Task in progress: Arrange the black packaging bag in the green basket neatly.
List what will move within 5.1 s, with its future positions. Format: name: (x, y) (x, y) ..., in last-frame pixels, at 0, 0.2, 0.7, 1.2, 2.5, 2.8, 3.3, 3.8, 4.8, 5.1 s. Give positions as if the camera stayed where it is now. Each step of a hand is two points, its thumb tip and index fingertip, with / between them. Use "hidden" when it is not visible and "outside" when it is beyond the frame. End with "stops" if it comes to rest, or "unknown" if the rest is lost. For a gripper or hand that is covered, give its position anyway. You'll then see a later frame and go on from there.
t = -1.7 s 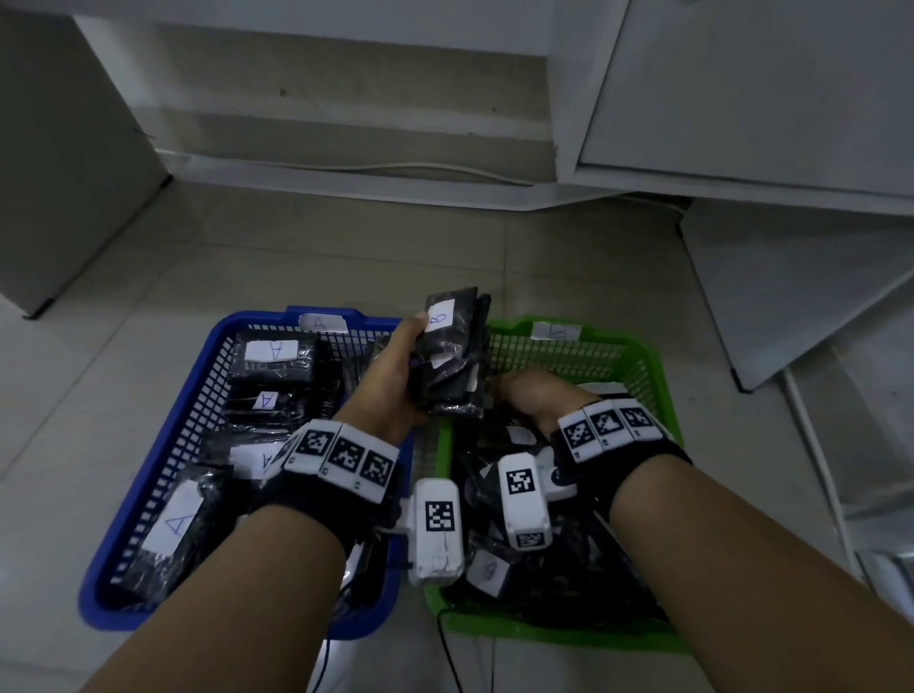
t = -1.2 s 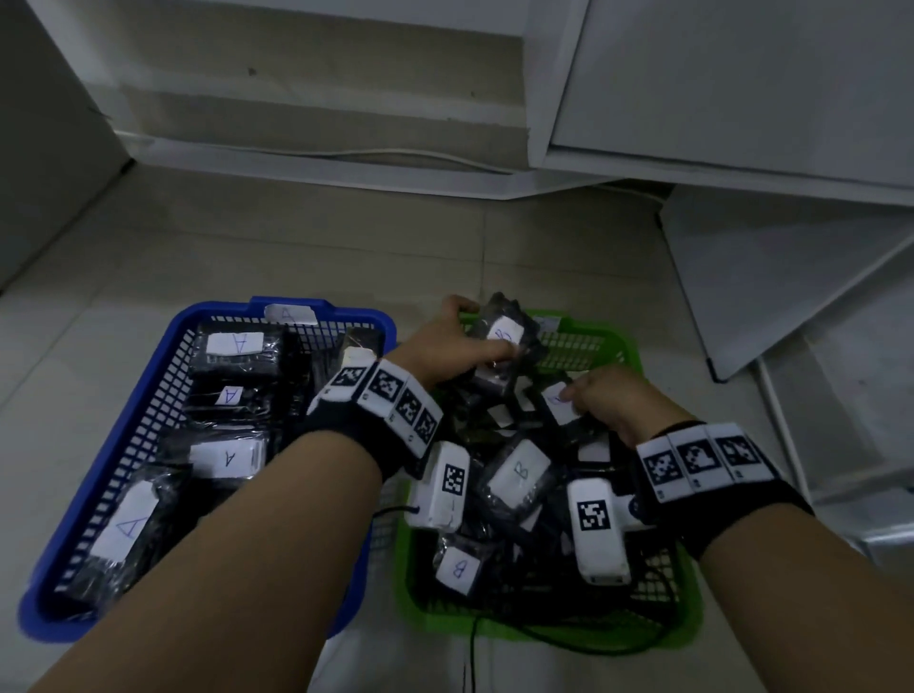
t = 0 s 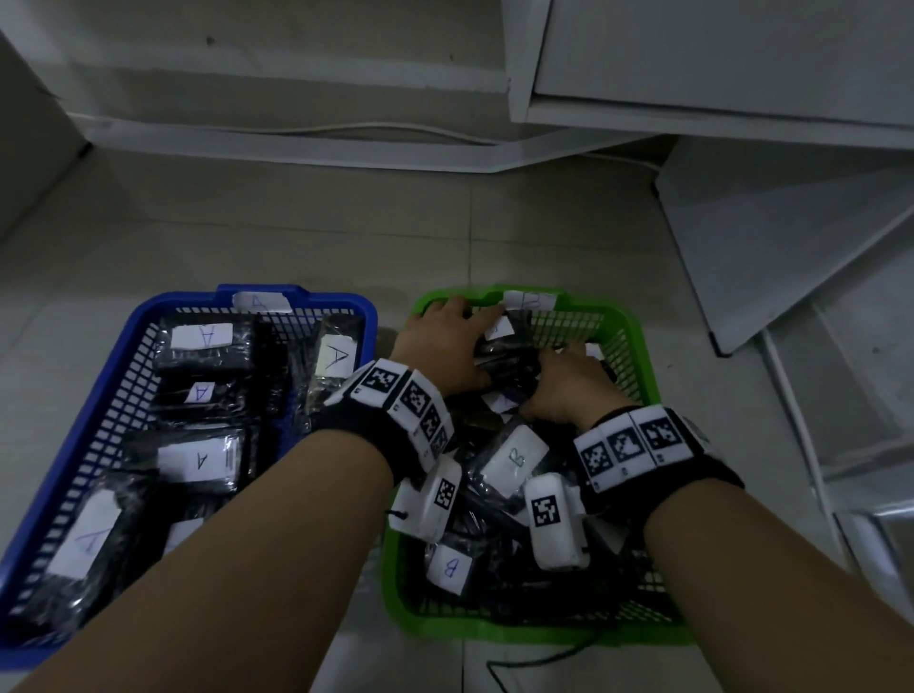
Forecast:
stack of black packets labelled B: (506, 350) (505, 358) (494, 337) (475, 345) (466, 339) stops
black packet labelled B: hidden (579, 352) (562, 347) (516, 338) (527, 334) stops
glossy black packet with white label: (511, 462) (511, 462) (511, 462) (511, 462) (513, 464) (537, 448) (511, 455) (600, 469) (632, 476) (552, 472)
left hand: (492, 375)/(497, 302) (487, 395)/(497, 320) (484, 367)/(481, 297) (466, 389)/(435, 313) (464, 487)/(479, 438) (466, 517)/(464, 457) (445, 525)/(460, 476) (489, 515)/(493, 479) (572, 506)/(557, 468) (494, 477)/(515, 462)
right hand: (509, 415)/(535, 367) (512, 416)/(529, 371) (567, 380)/(569, 331) (506, 370)/(498, 318) (503, 483)/(503, 436) (529, 460)/(541, 439) (530, 454)/(532, 441) (633, 461)/(630, 474) (657, 497)/(649, 485) (563, 498)/(571, 461)

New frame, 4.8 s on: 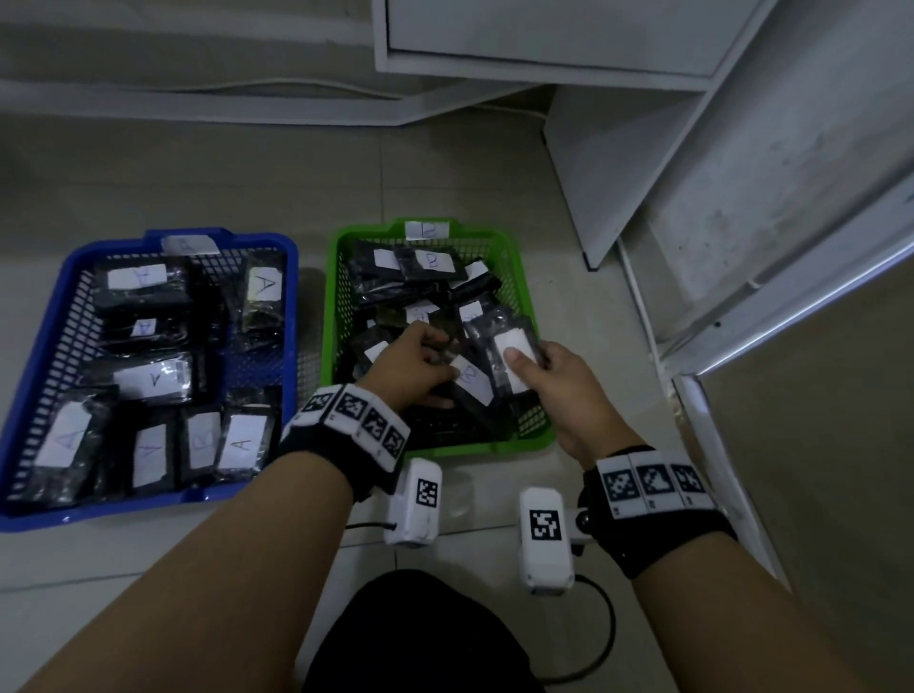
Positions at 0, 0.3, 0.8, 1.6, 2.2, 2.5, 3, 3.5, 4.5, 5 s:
glossy black packet with white label: (513, 357) (451, 362) (448, 318) (490, 327) (459, 319) (476, 333) (473, 348) (485, 346) (462, 328) (459, 324)
small shiny black packet labelled B: hidden hidden hidden (418, 318) (400, 328) (390, 339) (381, 362) hidden hidden hidden
black packet with green letter B: hidden hidden hidden (445, 383) (445, 383) (445, 383) (445, 383) (421, 400) (479, 390) (486, 408)
left hand: (459, 371)/(448, 348) (396, 352)/(412, 341) (389, 356)/(369, 323) (425, 335)/(413, 342) (391, 356)/(385, 338) (376, 347)/(370, 325) (455, 441)/(440, 405) (418, 391)/(428, 367) (442, 434)/(445, 366) (461, 417)/(466, 367)
right hand: (507, 347)/(506, 344) (442, 354)/(453, 336) (436, 311)/(435, 310) (478, 318)/(475, 312) (446, 321)/(435, 314) (464, 337)/(460, 335) (462, 351)/(462, 342) (473, 348)/(475, 341) (484, 344)/(489, 335) (498, 348)/(504, 349)

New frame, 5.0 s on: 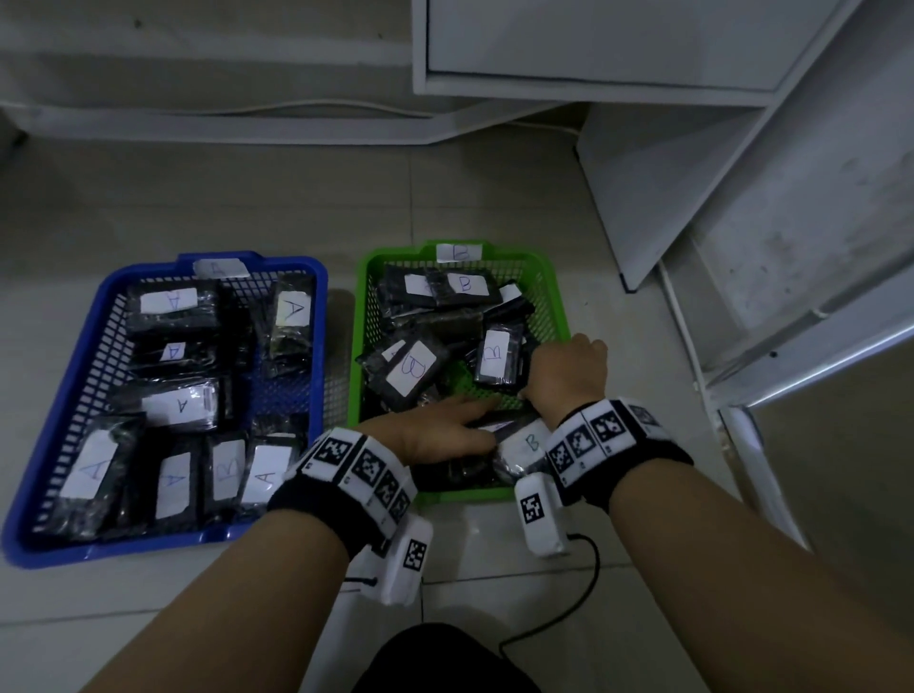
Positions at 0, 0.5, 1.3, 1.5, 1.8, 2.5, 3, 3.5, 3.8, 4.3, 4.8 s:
glossy black packet with white label: (498, 356) (498, 356) (498, 356) (498, 356) (497, 360) (494, 369) (513, 364) (509, 370) (510, 358) (526, 301) (516, 369)
black packet with blue letter B: hidden hidden (492, 390) (495, 385) (482, 356) (436, 331) (430, 331) (428, 330) (429, 327) (468, 324) hidden
left hand: (496, 456)/(500, 399) (481, 459)/(503, 407) (478, 403)/(471, 397) (475, 370)/(465, 346) (462, 336)/(452, 330) (412, 319)/(412, 302) (402, 319)/(401, 302) (400, 320)/(400, 303) (403, 318)/(401, 303) (443, 296)/(454, 307) (480, 320)/(492, 309)
right hand: (533, 378)/(539, 379) (525, 374)/(541, 363) (499, 413)/(508, 389) (502, 414)/(502, 381) (482, 377)/(480, 345) (487, 378)/(506, 327) (510, 341)/(501, 324) (495, 388)/(498, 337) (492, 363)/(494, 332) (522, 289)/(531, 273) (507, 371)/(497, 323)

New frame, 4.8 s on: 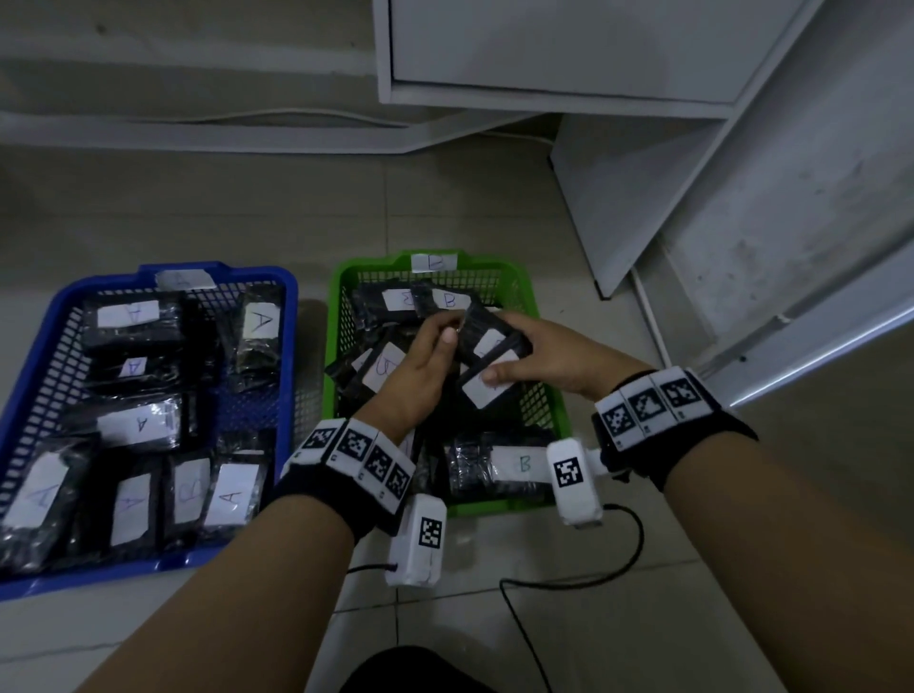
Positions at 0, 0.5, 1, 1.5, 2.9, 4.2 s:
glossy black packet with white label: (490, 379) (486, 400) (484, 391) (483, 392) (486, 391) (500, 396)
flat black packet labelled B: (383, 367) (383, 367) (383, 367) (383, 367) (383, 367) (345, 377)
left hand: (452, 330)/(464, 318) (455, 376)/(448, 353) (457, 384)/(451, 364) (472, 391)/(454, 360) (460, 394)/(457, 379) (352, 376)/(330, 359)
right hand: (480, 380)/(470, 333) (487, 394)/(474, 338) (491, 373)/(481, 335) (502, 381)/(496, 374) (497, 375)/(485, 369) (387, 417)/(408, 384)

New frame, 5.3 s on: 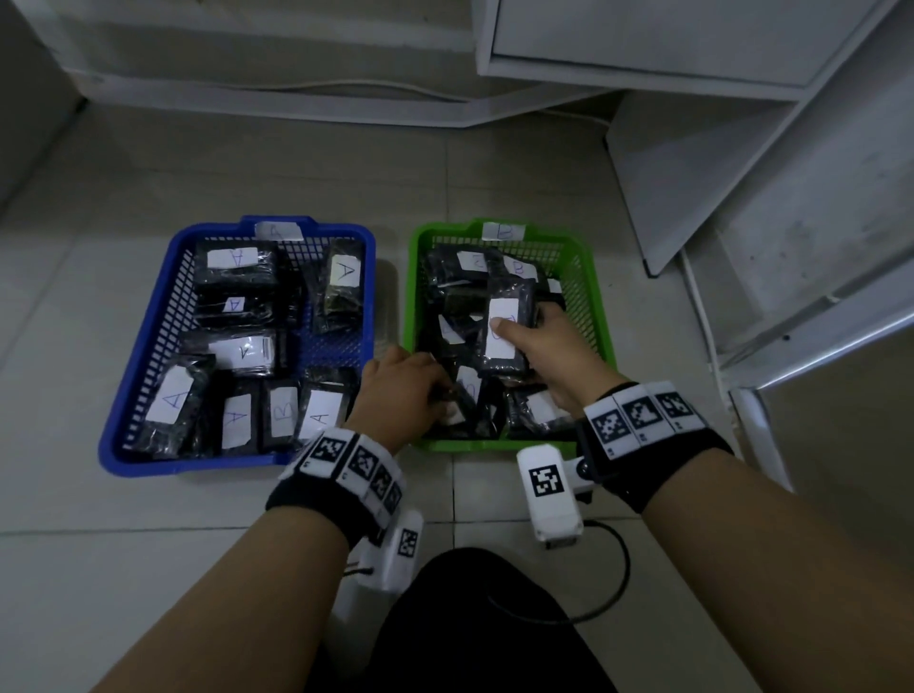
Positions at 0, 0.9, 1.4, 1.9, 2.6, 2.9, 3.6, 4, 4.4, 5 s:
small black packet labelled B: (451, 412) (461, 359) (430, 344) (455, 341) (439, 337) (411, 329) (416, 338) (416, 340) (419, 326) (436, 347)
flat black packet labelled B: (504, 329) (527, 317) (499, 322) (498, 330) (513, 328) (474, 371) (464, 421) (464, 421) (464, 421) hidden
left hand: (453, 396)/(450, 375) (468, 360)/(447, 309) (425, 330)/(400, 301) (464, 318)/(460, 329) (421, 312)/(417, 324) (390, 308)/(378, 300) (393, 320)/(372, 313) (391, 322)/(374, 314) (398, 310)/(377, 303) (428, 322)/(389, 311)
right hand: (490, 320)/(507, 312) (518, 309)/(525, 299) (480, 304)/(492, 303) (488, 321)/(478, 317) (498, 323)/(497, 313) (466, 374)/(465, 346) (432, 378)/(437, 356) (440, 340)/(441, 324) (493, 380)/(473, 377) (482, 366)/(470, 359)

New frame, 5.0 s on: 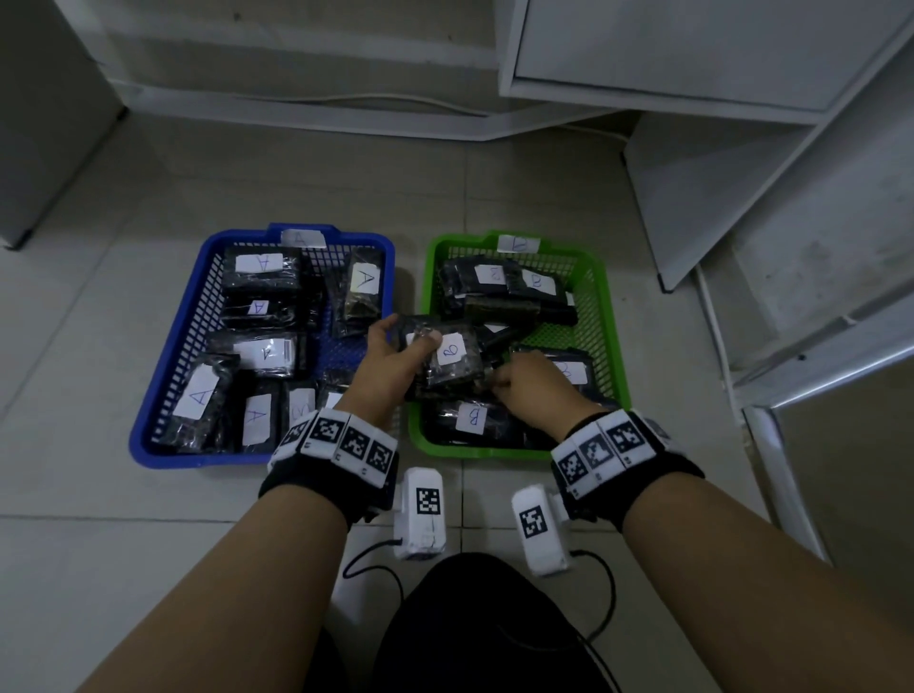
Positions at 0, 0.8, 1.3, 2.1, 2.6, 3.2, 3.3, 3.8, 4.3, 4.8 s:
small black packet labelled B: (450, 356) (534, 358) (570, 360) hidden hidden hidden hidden hidden hidden hidden
thin black packet with white label: hidden hidden (492, 334) (477, 333) (484, 331) (476, 332) (475, 332) (468, 331) (459, 343) (461, 345)
left hand: (444, 331)/(406, 319) (476, 400)/(463, 368) (503, 399)/(492, 372) (465, 339)/(470, 334) (450, 340)/(460, 330) (445, 357)/(453, 339) (447, 350)/(455, 328) (440, 349)/(453, 328) (430, 342)/(444, 335) (423, 334)/(439, 333)
right hand: (494, 376)/(483, 369) (554, 349)/(551, 335) (592, 348)/(567, 339) (488, 355)/(486, 365) (488, 379)/(473, 388) (473, 377)/(467, 382) (471, 375)/(465, 379) (483, 368)/(482, 361) (483, 344)/(476, 346) (500, 355)/(498, 351)

